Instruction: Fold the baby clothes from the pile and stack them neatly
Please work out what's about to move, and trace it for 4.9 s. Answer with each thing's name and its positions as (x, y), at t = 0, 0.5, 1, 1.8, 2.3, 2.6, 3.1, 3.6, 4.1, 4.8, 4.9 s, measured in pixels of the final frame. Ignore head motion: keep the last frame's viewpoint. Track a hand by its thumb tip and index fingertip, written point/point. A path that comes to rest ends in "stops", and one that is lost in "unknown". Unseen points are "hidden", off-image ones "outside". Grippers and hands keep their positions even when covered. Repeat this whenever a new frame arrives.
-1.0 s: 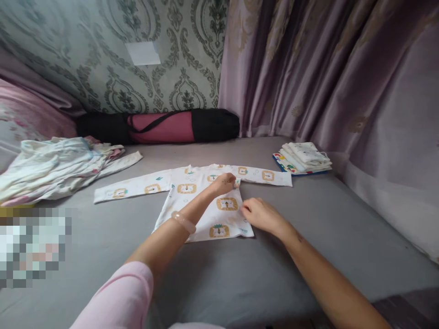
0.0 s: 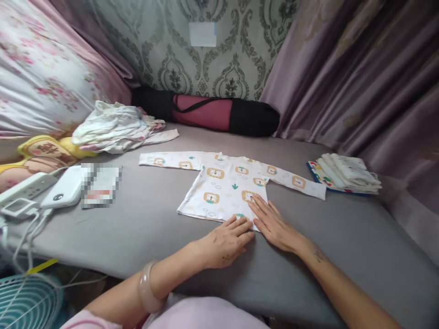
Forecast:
left hand: (245, 250)/(259, 238) (187, 187)/(193, 188) (195, 171)/(199, 169) (191, 162)/(196, 164) (184, 176)/(188, 174) (174, 190)/(181, 189) (191, 190)/(198, 186) (222, 211)/(222, 190) (204, 214)/(210, 195) (231, 181)/(231, 181) (236, 179)/(236, 180)
right hand: (255, 221)/(248, 203) (247, 237)/(246, 237) (181, 213)/(183, 211) (182, 216)/(184, 216) (201, 175)/(206, 165) (187, 190)/(193, 176) (194, 216)/(184, 214) (235, 205)/(235, 190) (251, 227)/(244, 210) (321, 190)/(311, 190) (329, 189)/(320, 189)

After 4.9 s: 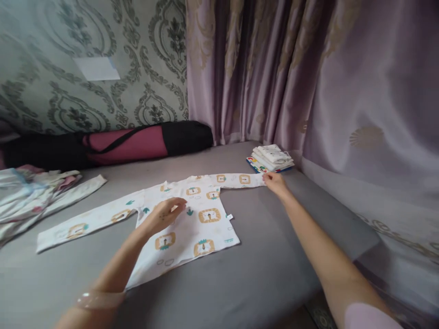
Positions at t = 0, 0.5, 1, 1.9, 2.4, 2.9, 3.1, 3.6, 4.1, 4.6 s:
left hand: (184, 206)/(187, 205) (201, 187)/(205, 184) (216, 185)/(211, 177) (220, 190)/(213, 177) (169, 188)/(170, 188) (152, 182)/(159, 188) (160, 186)/(157, 186) (158, 194)/(157, 184) (176, 194)/(170, 186) (174, 193)/(170, 186)
right hand: (264, 176)/(260, 178) (258, 179)/(262, 181) (257, 154)/(257, 154) (213, 152)/(210, 151) (194, 161)/(194, 161) unknown

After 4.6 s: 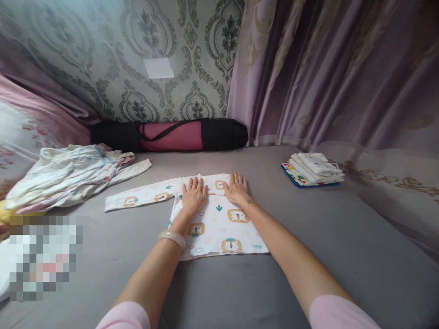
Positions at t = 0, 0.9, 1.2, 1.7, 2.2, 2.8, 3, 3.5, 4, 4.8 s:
left hand: (206, 187)/(202, 179) (206, 187)/(202, 179) (194, 181)/(193, 175) (182, 178)/(187, 173) (130, 187)/(127, 184) (122, 197)/(112, 197) (119, 187)/(111, 186) (149, 152)/(146, 149) (215, 170)/(214, 163) (181, 188)/(182, 174)
right hand: (225, 182)/(233, 174) (233, 180)/(237, 171) (207, 187)/(215, 178) (188, 195)/(191, 181) (186, 192)/(187, 182) (179, 191)/(182, 181) (178, 191)/(182, 182) (187, 185)/(186, 177) (231, 172)/(217, 178) (225, 180)/(225, 174)

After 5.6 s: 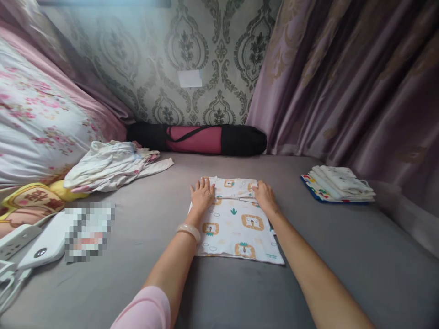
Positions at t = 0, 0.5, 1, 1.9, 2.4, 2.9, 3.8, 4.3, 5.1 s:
left hand: (213, 186)/(208, 179) (212, 183)/(210, 176) (214, 186)/(212, 179) (216, 187)/(208, 179) (216, 187)/(209, 179) (207, 190)/(208, 183) (201, 228)/(205, 216) (203, 229)/(206, 217) (190, 224)/(198, 218)
right hand: (255, 188)/(256, 186) (237, 185)/(233, 179) (217, 191)/(216, 182) (243, 191)/(249, 182) (251, 191)/(255, 183) (260, 193)/(261, 186) (240, 187)/(244, 179) (223, 187)/(224, 177) (198, 188)/(200, 179)

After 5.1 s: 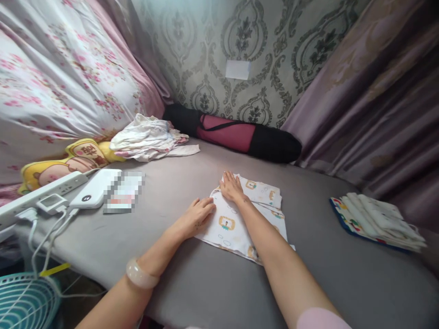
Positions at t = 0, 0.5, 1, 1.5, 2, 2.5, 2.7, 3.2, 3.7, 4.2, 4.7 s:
white long-sleeved baby shirt with lion print: (247, 213) (247, 213) (248, 216) (248, 216) (251, 215) (253, 205) (254, 200) (252, 196) stops
left hand: (211, 215)/(218, 211) (218, 227)/(222, 220) (208, 244)/(211, 240) (198, 235)/(207, 239) (204, 220)/(209, 219) (218, 186)/(217, 185) (220, 178)/(221, 176) (223, 175)/(225, 171) (224, 180)/(225, 177) (223, 178)/(225, 175) (224, 174)/(221, 171)
right hand: (221, 182)/(224, 174) (258, 225)/(252, 209) (297, 289)/(287, 274) (304, 287)/(288, 273) (312, 268)/(301, 259) (306, 220)/(303, 217) (303, 207)/(301, 203) (292, 195)/(291, 192) (286, 199)/(286, 197) (286, 197)/(286, 198) (286, 197)/(284, 201)

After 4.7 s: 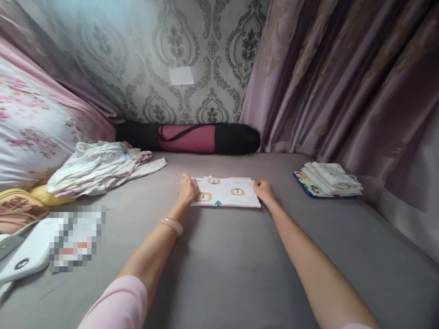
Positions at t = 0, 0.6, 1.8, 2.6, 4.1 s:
left hand: (193, 180)/(190, 177) (219, 192)/(217, 184) (204, 193)/(199, 183) (197, 199)/(195, 189) (194, 198)/(194, 188)
right hand: (255, 183)/(256, 187) (220, 194)/(219, 184) (247, 192)/(247, 182) (241, 191)/(244, 181) (205, 191)/(206, 181)

